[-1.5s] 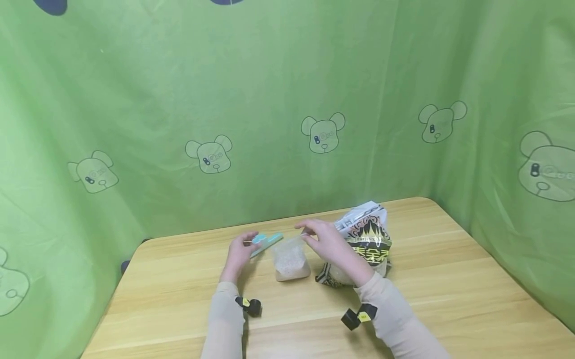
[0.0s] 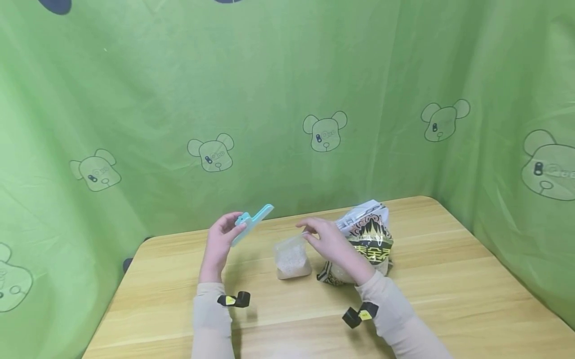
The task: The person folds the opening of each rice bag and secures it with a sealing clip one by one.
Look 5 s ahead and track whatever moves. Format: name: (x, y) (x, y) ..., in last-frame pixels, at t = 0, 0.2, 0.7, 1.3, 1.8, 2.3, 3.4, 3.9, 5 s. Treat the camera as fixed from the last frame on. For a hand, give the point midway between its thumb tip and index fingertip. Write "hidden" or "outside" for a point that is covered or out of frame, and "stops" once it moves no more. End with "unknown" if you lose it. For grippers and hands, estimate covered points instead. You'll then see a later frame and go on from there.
turquoise sealing clip: (253, 222) (254, 224) (259, 231) (267, 236) (269, 239) (271, 241) (278, 240) (280, 240) (283, 241)
left hand: (259, 218) (260, 219) (267, 226) (275, 231) (277, 235) (280, 237) (287, 235) stops

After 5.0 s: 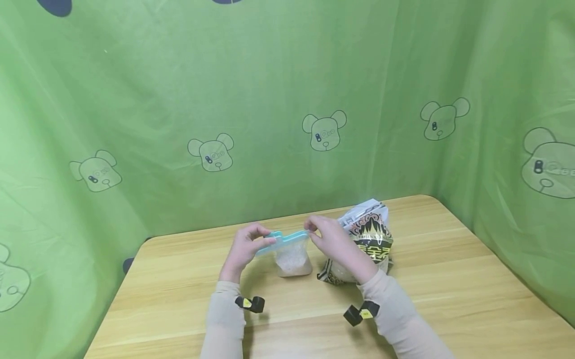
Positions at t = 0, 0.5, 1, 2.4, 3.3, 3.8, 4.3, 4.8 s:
turquoise sealing clip: (283, 240) (284, 240) (284, 240) (285, 239) (287, 239) (292, 238) stops
left hand: (288, 237) (289, 236) (290, 235) (290, 236) (292, 236) (297, 235) stops
right hand: (322, 230) (320, 229) (319, 228) (332, 240) (320, 266) stops

